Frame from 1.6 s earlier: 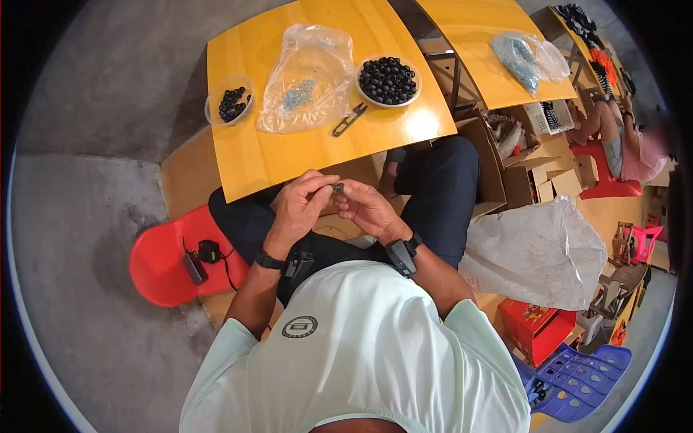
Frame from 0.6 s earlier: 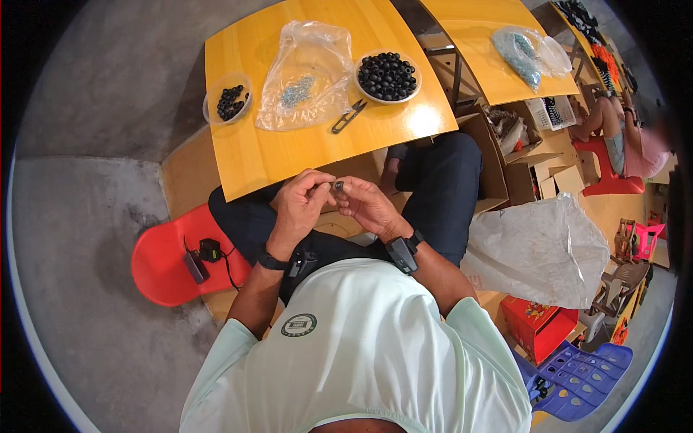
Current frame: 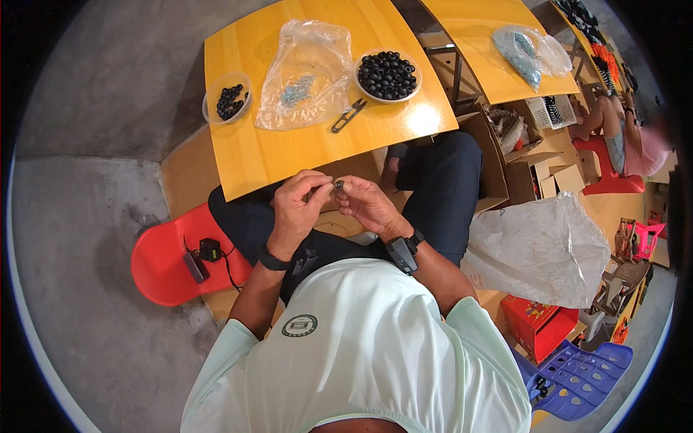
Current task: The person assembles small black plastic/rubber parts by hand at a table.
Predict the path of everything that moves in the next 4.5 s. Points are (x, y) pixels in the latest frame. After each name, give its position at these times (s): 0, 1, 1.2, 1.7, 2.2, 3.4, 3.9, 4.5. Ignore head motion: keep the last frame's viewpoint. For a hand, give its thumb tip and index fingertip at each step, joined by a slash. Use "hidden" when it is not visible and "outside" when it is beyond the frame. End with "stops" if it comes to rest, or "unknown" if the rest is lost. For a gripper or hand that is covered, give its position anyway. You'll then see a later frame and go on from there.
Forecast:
left hand: (328, 186)/(328, 182) (331, 187)/(333, 184) (332, 186)/(334, 183) (338, 193)/(337, 187) (336, 190)/(339, 180) (335, 187)/(337, 173) (340, 188)/(344, 174) (349, 177)/(350, 178)

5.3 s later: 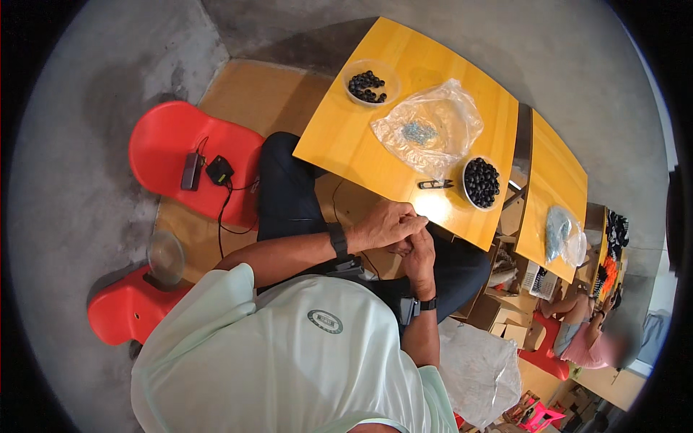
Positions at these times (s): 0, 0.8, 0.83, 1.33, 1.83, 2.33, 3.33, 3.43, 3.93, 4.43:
black plastic bead: hidden hidden hidden hidden (429, 228) (444, 230) (506, 295) (507, 297) (505, 300) hidden
left hand: (420, 225)/(409, 227) (420, 231)/(406, 235) (418, 231)/(406, 235) (412, 233)/(405, 234) (400, 192)/(393, 191) (382, 165)/(373, 165) (374, 161)/(367, 163) stops
right hand: (414, 226)/(399, 224) (408, 230)/(395, 235) (406, 230)/(393, 236) (402, 233)/(390, 241) (434, 230)/(420, 230) (451, 235)/(437, 233) (510, 300)/(507, 289) (511, 302)/(508, 291) (509, 304)/(506, 296) (502, 283)/(500, 280)

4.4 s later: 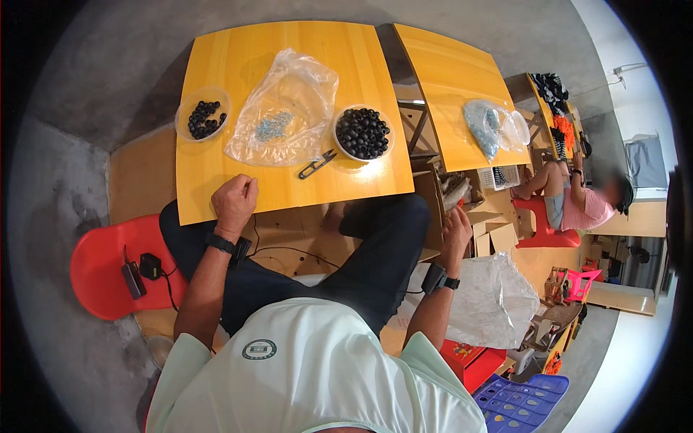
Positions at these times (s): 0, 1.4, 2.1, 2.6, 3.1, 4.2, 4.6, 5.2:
black plastic bead: hidden hidden (363, 165) (353, 182) (369, 187) (413, 203) stops
right hand: (454, 210)/(451, 207) (358, 148)/(360, 138) (364, 168)/(361, 157) (357, 186)/(353, 175) (376, 186)/(365, 181) (417, 208)/(411, 201) stops

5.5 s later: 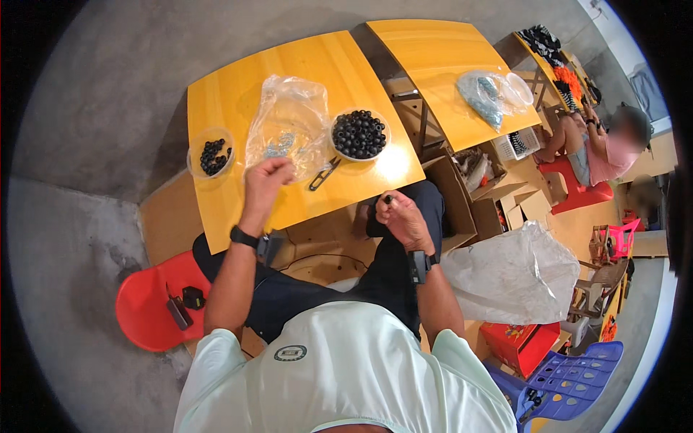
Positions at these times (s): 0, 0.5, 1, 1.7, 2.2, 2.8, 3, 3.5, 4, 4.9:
black plastic bead: (388, 199) (337, 213) (338, 219) (339, 230) (339, 232) (342, 235) (343, 236) (419, 200) (427, 197) (425, 197)
left hand: (288, 167)/(291, 165) (329, 213)/(330, 210) (332, 225)/(333, 216) (336, 238)/(341, 227) (336, 239)/(335, 235) (338, 236)/(339, 235) (337, 226)/(340, 229) (310, 203)/(311, 209) (325, 158)/(322, 157) (333, 145)/(327, 141)
right hand: (395, 202)/(384, 199) (344, 215)/(331, 213) (342, 219)/(328, 217) (344, 228)/(331, 230) (344, 232)/(331, 233) (343, 236)/(332, 238) (349, 233)/(337, 236) (427, 201)/(416, 201) (434, 201)/(423, 200) (432, 199)/(422, 199)

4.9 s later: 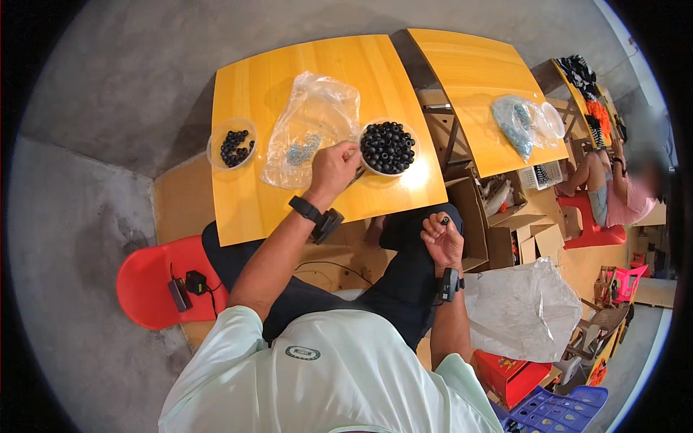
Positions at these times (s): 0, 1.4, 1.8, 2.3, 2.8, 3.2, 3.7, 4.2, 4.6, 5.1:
black plastic bead: (445, 221) (442, 222) (443, 222) (443, 222) (443, 221) (440, 222) (444, 221) (446, 222) (411, 222) (366, 237)
small black plastic plunger: hidden hidden hidden hidden hidden (346, 143) (308, 192) (315, 194) (332, 214) (359, 237)
left hand: (360, 153)/(355, 148) (352, 145)/(353, 143) (353, 143)/(352, 143) (353, 147)/(354, 141) (352, 144)/(353, 135) (346, 150)/(345, 142) (309, 198)/(309, 187) (310, 194)/(316, 190) (331, 219)/(334, 216) (356, 241)/(363, 234)

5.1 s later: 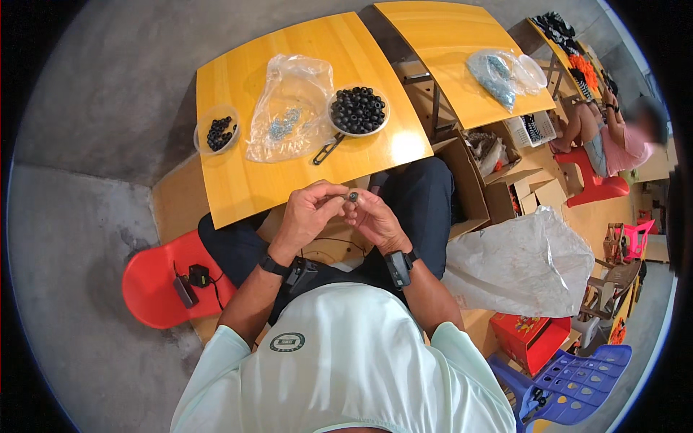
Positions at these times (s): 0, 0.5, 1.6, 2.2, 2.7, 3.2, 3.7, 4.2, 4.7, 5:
left hand: (342, 200)/(348, 193) (338, 204)/(344, 195) (332, 208)/(339, 199) (335, 215)/(340, 208) (340, 215)/(336, 193) (349, 203)/(341, 196) (345, 201)/(340, 207) (354, 198)/(354, 204) (347, 190)/(353, 190) (337, 187)/(343, 186)
right hand: (360, 196)/(347, 197) (353, 200)/(341, 199) (338, 206)/(328, 200) (335, 211)/(326, 212) (352, 204)/(336, 203) (346, 207)/(331, 208) (339, 208)/(330, 210) (344, 209)/(335, 210) (337, 205)/(329, 200) (330, 202)/(323, 201)

